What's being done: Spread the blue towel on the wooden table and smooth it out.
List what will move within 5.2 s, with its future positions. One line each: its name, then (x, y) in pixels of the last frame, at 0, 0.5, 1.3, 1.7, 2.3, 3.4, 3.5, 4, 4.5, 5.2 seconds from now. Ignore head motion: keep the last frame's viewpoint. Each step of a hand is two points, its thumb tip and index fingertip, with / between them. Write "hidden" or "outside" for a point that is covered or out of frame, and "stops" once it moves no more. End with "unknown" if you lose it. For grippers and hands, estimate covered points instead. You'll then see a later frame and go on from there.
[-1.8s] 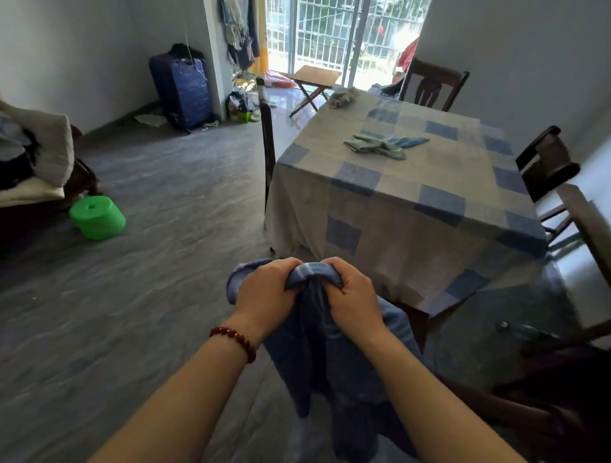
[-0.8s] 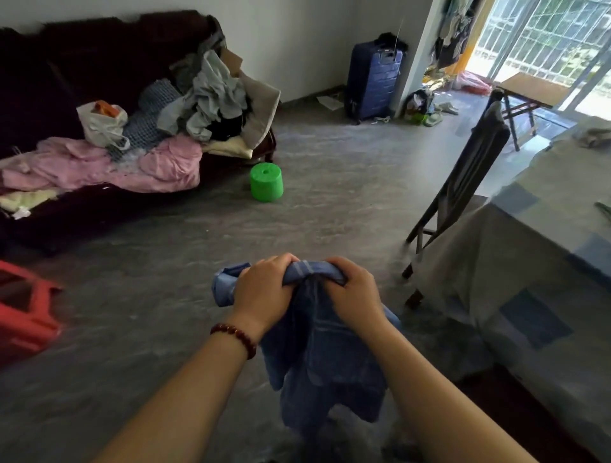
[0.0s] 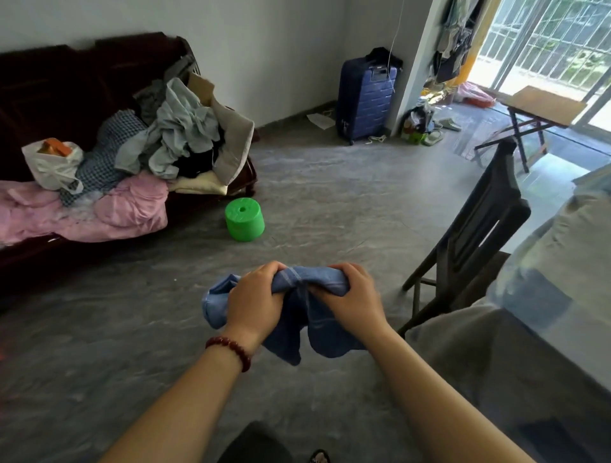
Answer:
blue plaid towel: (298, 307) (316, 220) (376, 135) (415, 96) (430, 73) (478, 58) (483, 56) (502, 52) (513, 38) (538, 34)
left hand: (284, 278)/(290, 277) (303, 186)/(306, 183) (377, 108)/(381, 106) (418, 79)/(421, 64) (435, 66)/(438, 59) (480, 47)/(490, 46) (486, 45)/(495, 45) (514, 42)/(521, 37) (521, 26)/(530, 22) (544, 23)/(552, 19)
right hand: (309, 287)/(322, 275) (323, 191)/(342, 190) (385, 116)/(385, 110) (425, 83)/(424, 77) (447, 59)/(447, 55) (496, 47)/(496, 46) (501, 45)/(502, 45) (519, 36)/(517, 43) (534, 31)/(531, 27) (545, 30)/(547, 28)

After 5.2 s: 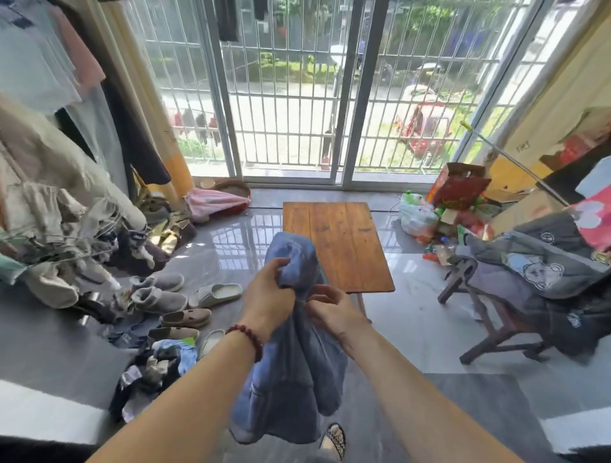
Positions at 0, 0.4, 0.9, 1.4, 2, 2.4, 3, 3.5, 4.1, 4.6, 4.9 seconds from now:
blue plaid towel: (294, 342) (342, 264) (352, 217) (345, 164) (345, 152) (350, 148) (353, 160) (349, 160) (347, 154) (348, 156) (346, 164)
left hand: (284, 292)/(292, 258) (335, 233)/(341, 211) (346, 186)/(357, 178) (337, 146)/(344, 144) (334, 128)/(342, 124) (334, 132)/(341, 129) (344, 154)/(345, 156) (334, 135)/(335, 138) (339, 128)/(338, 136) (344, 130)/(337, 127) (358, 115)/(350, 114)
right hand: (300, 308)/(302, 296) (350, 233)/(349, 230) (355, 194)/(358, 192) (364, 150)/(366, 148) (372, 128)/(366, 129) (365, 131)/(363, 127) (359, 131)/(358, 127) (365, 148)/(365, 146) (358, 141)/(359, 144) (366, 135)/(357, 141) (366, 136)/(358, 143)

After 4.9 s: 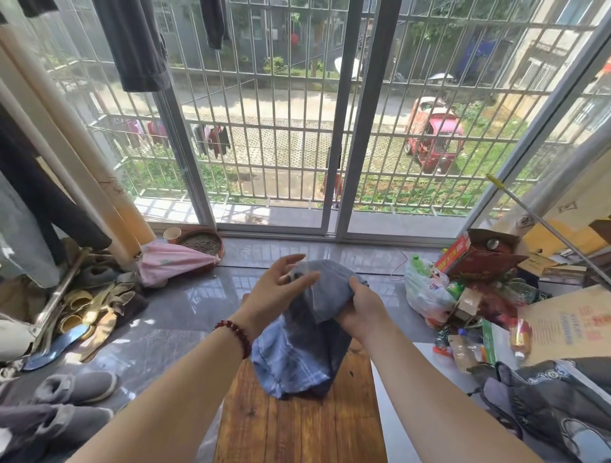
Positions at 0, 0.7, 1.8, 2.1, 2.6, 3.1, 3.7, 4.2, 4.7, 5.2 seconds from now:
blue plaid towel: (305, 329) (300, 328) (324, 335) (331, 333) (352, 346) (347, 337) (289, 368) (240, 415) outside (255, 435)
left hand: (319, 276)/(308, 256) (283, 269)/(289, 283) (297, 302)/(297, 298) (280, 295)/(296, 273) (331, 278)/(330, 291) (306, 279)/(314, 273) (212, 314)/(221, 299) (182, 359)/(204, 327) (239, 367)/(256, 358) (263, 326)/(265, 336)
right hand: (343, 278)/(331, 280) (333, 286)/(327, 281) (357, 248)/(356, 262) (408, 257)/(394, 258) (382, 296)/(402, 288) (390, 287)/(398, 272) (389, 316)/(372, 301) (320, 348)/(313, 359) (292, 370)/(299, 376) (337, 359)/(320, 351)

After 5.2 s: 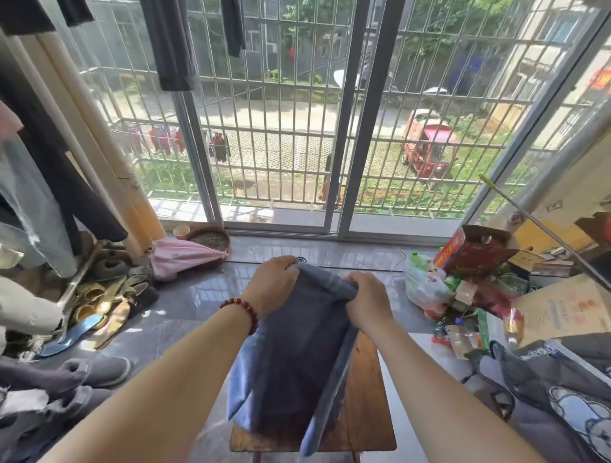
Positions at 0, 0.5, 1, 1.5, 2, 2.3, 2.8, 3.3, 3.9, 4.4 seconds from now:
blue plaid towel: (291, 355) (316, 328) (324, 310) (301, 319) (276, 366) (262, 379) (264, 356) (295, 295) (316, 216) (317, 227)
left hand: (297, 269)/(299, 278) (290, 254)/(305, 241) (267, 237)/(280, 217) (257, 250)/(260, 240) (218, 302)/(231, 297) (198, 315)/(213, 301) (222, 294)/(235, 286) (263, 249)/(269, 245) (275, 179)/(278, 166) (272, 208)/(279, 200)
right hand: (355, 301)/(342, 294) (377, 291)/(369, 286) (348, 296)/(358, 280) (372, 278)/(376, 272) (376, 331)/(366, 328) (360, 342)/(349, 325) (351, 325)/(339, 306) (358, 275)/(352, 268) (377, 213)/(371, 208) (384, 232)/(381, 225)

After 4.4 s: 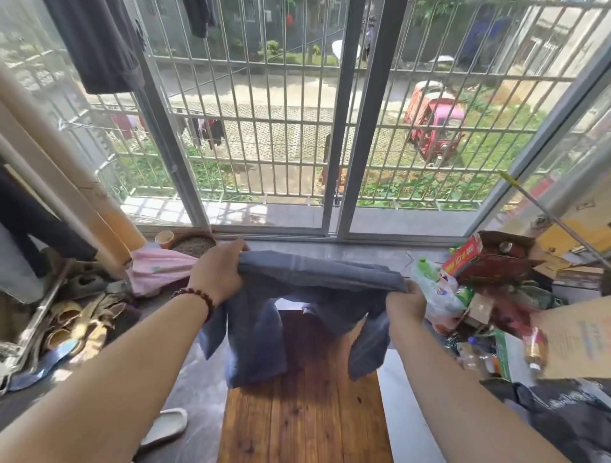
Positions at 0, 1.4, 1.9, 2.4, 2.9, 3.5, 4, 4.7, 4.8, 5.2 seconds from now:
blue plaid towel: (301, 291) (301, 350) (297, 346) (284, 358) outside outside hidden outside outside outside
left hand: (237, 268)/(248, 255) (231, 349)/(223, 343) (215, 331)/(218, 325) (187, 344)/(197, 328) outside/(120, 428) outside unknown
right hand: (393, 291)/(389, 283) (376, 350)/(371, 356) (371, 343)/(370, 338) (378, 348)/(374, 332) outside outside unknown

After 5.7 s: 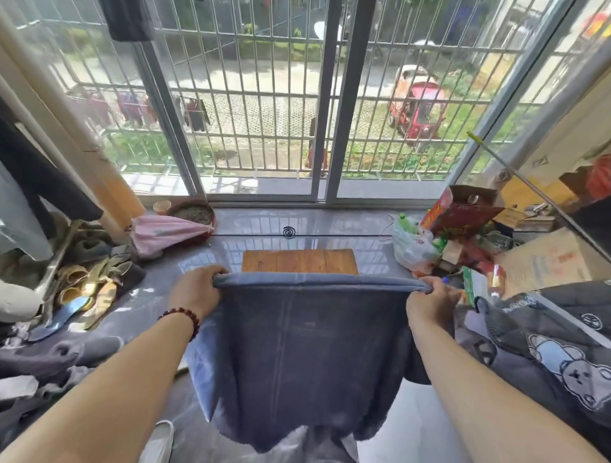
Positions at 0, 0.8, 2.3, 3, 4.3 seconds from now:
blue plaid towel: (304, 351) (306, 296) (296, 299) (299, 311) (302, 317)
left hand: (209, 290)/(230, 282) (231, 237)/(232, 236) (275, 242)/(277, 238) (287, 274)/(288, 276) (272, 277)/(277, 277)
right hand: (426, 297)/(420, 284) (377, 247)/(374, 244) (330, 251)/(328, 248) (310, 272)/(309, 271) (319, 270)/(319, 271)

